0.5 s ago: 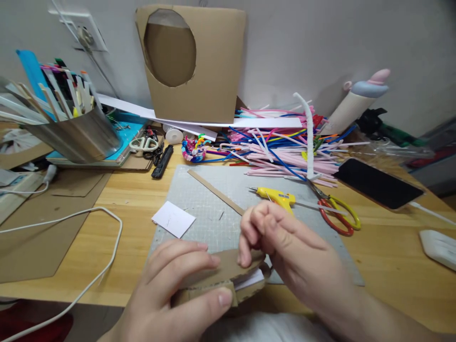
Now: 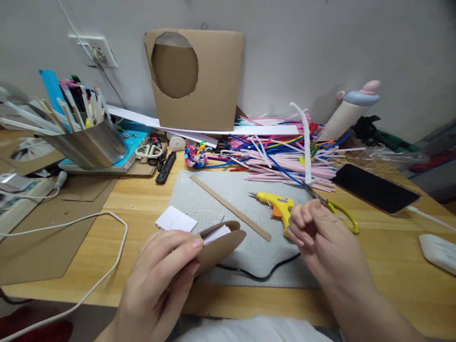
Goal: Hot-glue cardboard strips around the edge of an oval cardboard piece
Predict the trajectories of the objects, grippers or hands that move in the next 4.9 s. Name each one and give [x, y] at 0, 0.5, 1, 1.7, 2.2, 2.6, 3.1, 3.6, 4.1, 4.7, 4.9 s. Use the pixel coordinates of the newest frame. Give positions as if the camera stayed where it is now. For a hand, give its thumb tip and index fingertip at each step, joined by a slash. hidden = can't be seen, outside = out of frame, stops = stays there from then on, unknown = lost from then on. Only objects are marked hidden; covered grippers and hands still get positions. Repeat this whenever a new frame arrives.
oval cardboard case with white paper inside: [205, 251] [210, 262] [207, 272] [207, 263] [210, 252] [211, 248] [211, 247] [212, 246] [212, 248] [215, 253] [216, 254]
yellow hot glue gun: [280, 206] [280, 206] [279, 206] [282, 208] [292, 198] [312, 213] [299, 253] [296, 254] [287, 246] [289, 235] [291, 236]
left hand: [182, 263]/[201, 247] [182, 274]/[206, 265] [182, 283]/[195, 288] [188, 275]/[216, 256] [192, 260]/[216, 245] [194, 256]/[204, 243] [199, 252]/[209, 240] [200, 253]/[213, 243] [201, 254]/[215, 247] [203, 258]/[220, 255] [203, 260]/[222, 257]
right hand: [298, 201]/[303, 218] [277, 229]/[277, 256] [272, 220]/[273, 214] [285, 214]/[287, 209] [284, 207]/[281, 210] [309, 234]/[290, 234] [275, 266]/[260, 262] [270, 265]/[262, 264] [279, 258]/[269, 285] [286, 251]/[279, 259] [287, 253]/[281, 260]

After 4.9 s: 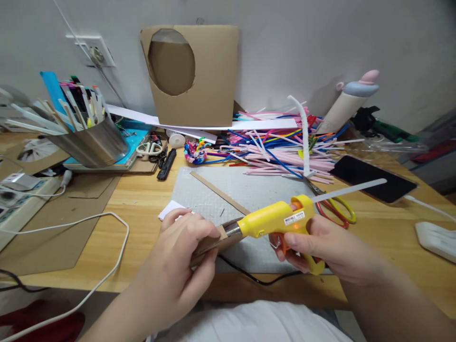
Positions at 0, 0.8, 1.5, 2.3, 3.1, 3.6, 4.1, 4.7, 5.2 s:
oval cardboard case with white paper inside: [214, 240] [216, 243] [216, 244] [215, 247] [220, 253] stops
yellow hot glue gun: [284, 221] [278, 218] [276, 218] [285, 214] [295, 221] [308, 262] [305, 272] [304, 264] [301, 261]
left hand: [203, 247]/[219, 242] [202, 250]/[220, 250] [202, 251]/[221, 252] [202, 253]/[220, 252] [197, 264]/[227, 264] [213, 262]/[218, 274] [215, 265]/[216, 259] [218, 264]/[217, 261] [209, 254]/[213, 260]
right hand: [279, 236]/[276, 246] [281, 234]/[282, 251] [280, 231]/[279, 246] [287, 238]/[284, 244] [297, 239]/[282, 250] [309, 285]/[287, 277] [307, 292]/[280, 282] [304, 281]/[281, 277] [304, 298]/[278, 275]

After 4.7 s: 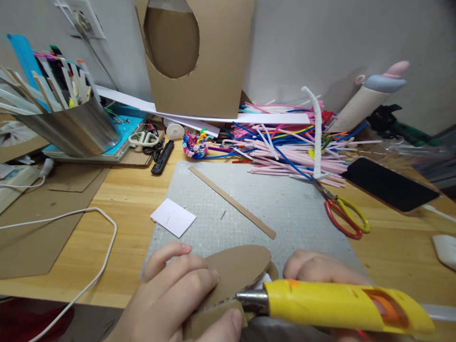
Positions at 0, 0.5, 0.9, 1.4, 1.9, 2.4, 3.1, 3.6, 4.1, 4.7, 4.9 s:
oval cardboard case with white paper inside: [224, 283] [224, 283] [224, 282] [224, 283] [225, 283] [225, 284] [226, 283] [226, 283] [225, 278] [223, 274] [216, 269]
yellow hot glue gun: [342, 307] [341, 305] [339, 305] [344, 306] [339, 305] [340, 303] [347, 306] [347, 307] [344, 305] [302, 207] [301, 203]
left hand: [222, 297]/[220, 291] [211, 284]/[216, 292] [218, 289]/[221, 308] [223, 286]/[220, 290] [220, 287]/[218, 286] [217, 287]/[219, 286] [218, 293]/[221, 298] [224, 300]/[232, 310] unknown
right hand: [351, 341]/[304, 316] outside/[303, 316] outside/[301, 316] outside/[305, 314] outside/[304, 316] outside/[305, 322] [351, 333]/[307, 315] [351, 337]/[309, 318] outside/[311, 323] [298, 219]/[288, 214] [302, 219]/[293, 213]

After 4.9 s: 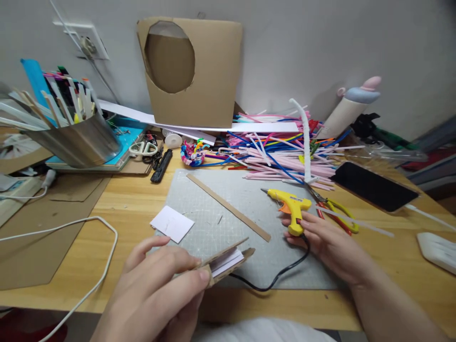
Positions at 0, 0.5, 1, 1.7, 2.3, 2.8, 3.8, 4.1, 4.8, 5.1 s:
oval cardboard case with white paper inside: [212, 267] [210, 274] [216, 284] [223, 265] [223, 263] [224, 272] [224, 270] [224, 270] [215, 259] [209, 258]
left hand: [181, 280]/[209, 282] [181, 285]/[207, 286] [204, 300]/[223, 303] [199, 270]/[229, 268] [199, 271]/[231, 267] [201, 281]/[231, 278] [199, 280]/[227, 277] [197, 280]/[227, 275] [188, 270]/[212, 262] [187, 268]/[207, 260]
right hand: [293, 221]/[286, 216] [247, 280]/[238, 236] [231, 320]/[223, 279] [235, 265]/[228, 265] [237, 263]/[231, 265] [236, 273]/[238, 279] [231, 283]/[230, 272] [240, 275]/[222, 270] [261, 247]/[258, 230] [259, 238]/[261, 249]

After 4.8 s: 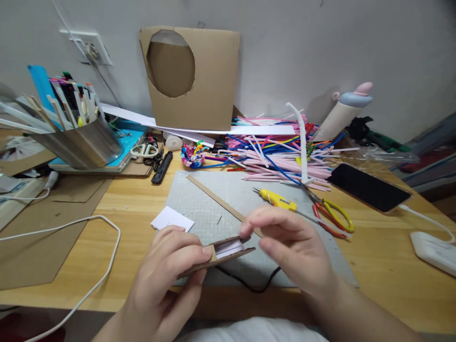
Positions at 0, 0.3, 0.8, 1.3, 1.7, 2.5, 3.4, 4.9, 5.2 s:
oval cardboard case with white paper inside: [214, 255] [209, 255] [202, 246] [203, 246] [201, 246] [197, 262] [204, 272] [216, 267] [215, 266]
long narrow cardboard strip: [227, 206] [227, 206] [227, 206] [227, 206] [227, 206] [227, 206] [224, 208] [278, 241] [281, 240]
left hand: [189, 266]/[211, 257] [188, 264]/[206, 255] [184, 255]/[194, 239] [184, 255]/[194, 238] [183, 256]/[190, 237] [178, 279]/[188, 269] [179, 287]/[196, 285] [204, 277]/[220, 282] [204, 280]/[221, 281]
right hand: [257, 243]/[254, 226] [255, 235]/[258, 244] [245, 234]/[242, 235] [236, 226]/[234, 227] [243, 216]/[243, 215] [271, 199]/[267, 219] [227, 210]/[229, 200] [271, 224]/[273, 221] [264, 227]/[272, 224]

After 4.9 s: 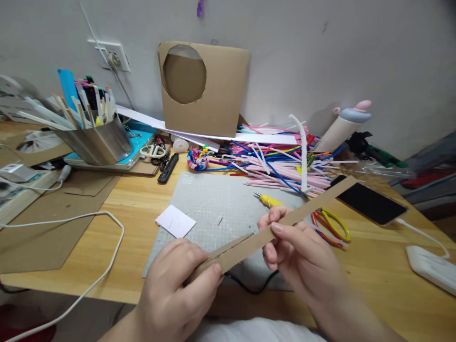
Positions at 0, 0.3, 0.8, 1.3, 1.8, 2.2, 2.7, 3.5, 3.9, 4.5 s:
oval cardboard case with white paper inside: [217, 259] [217, 258] [216, 258] [217, 259] [225, 258] [226, 254] [224, 255] [218, 246] [215, 252] [218, 253]
yellow hot glue gun: [274, 203] [274, 203] [274, 203] [274, 203] [274, 203] [274, 203] [276, 204] [301, 191] hidden [262, 186]
long narrow cardboard strip: [274, 230] [276, 227] [262, 232] [299, 240] [297, 247] [293, 268] [291, 261] hidden hidden hidden
left hand: [206, 268]/[221, 271] [206, 270]/[223, 270] [204, 273]/[219, 273] [202, 273]/[215, 276] [206, 268]/[224, 267] [203, 260]/[225, 256] [204, 262]/[219, 262] [204, 253]/[219, 249] [211, 279]/[218, 276] [212, 280]/[221, 275]
right hand: [269, 222]/[271, 221] [263, 224]/[270, 224] [265, 220]/[262, 224] [304, 320]/[333, 306] [303, 273]/[283, 257] [283, 248]/[279, 252] [275, 215]/[275, 212] [296, 218]/[286, 209] [294, 264]/[279, 254] [294, 268]/[283, 264]

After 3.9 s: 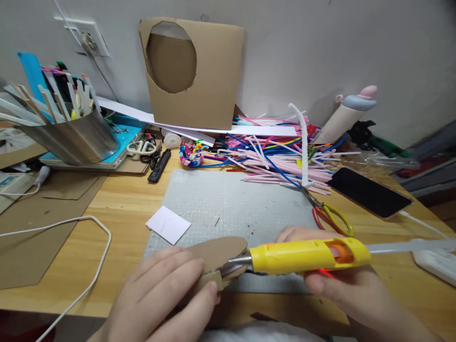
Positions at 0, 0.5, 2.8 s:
left hand: [205, 301]/[214, 296] [206, 301]/[217, 294] [195, 288]/[207, 289]
right hand: [305, 283]/[285, 266] [305, 288]/[289, 275] [310, 277]/[309, 275]

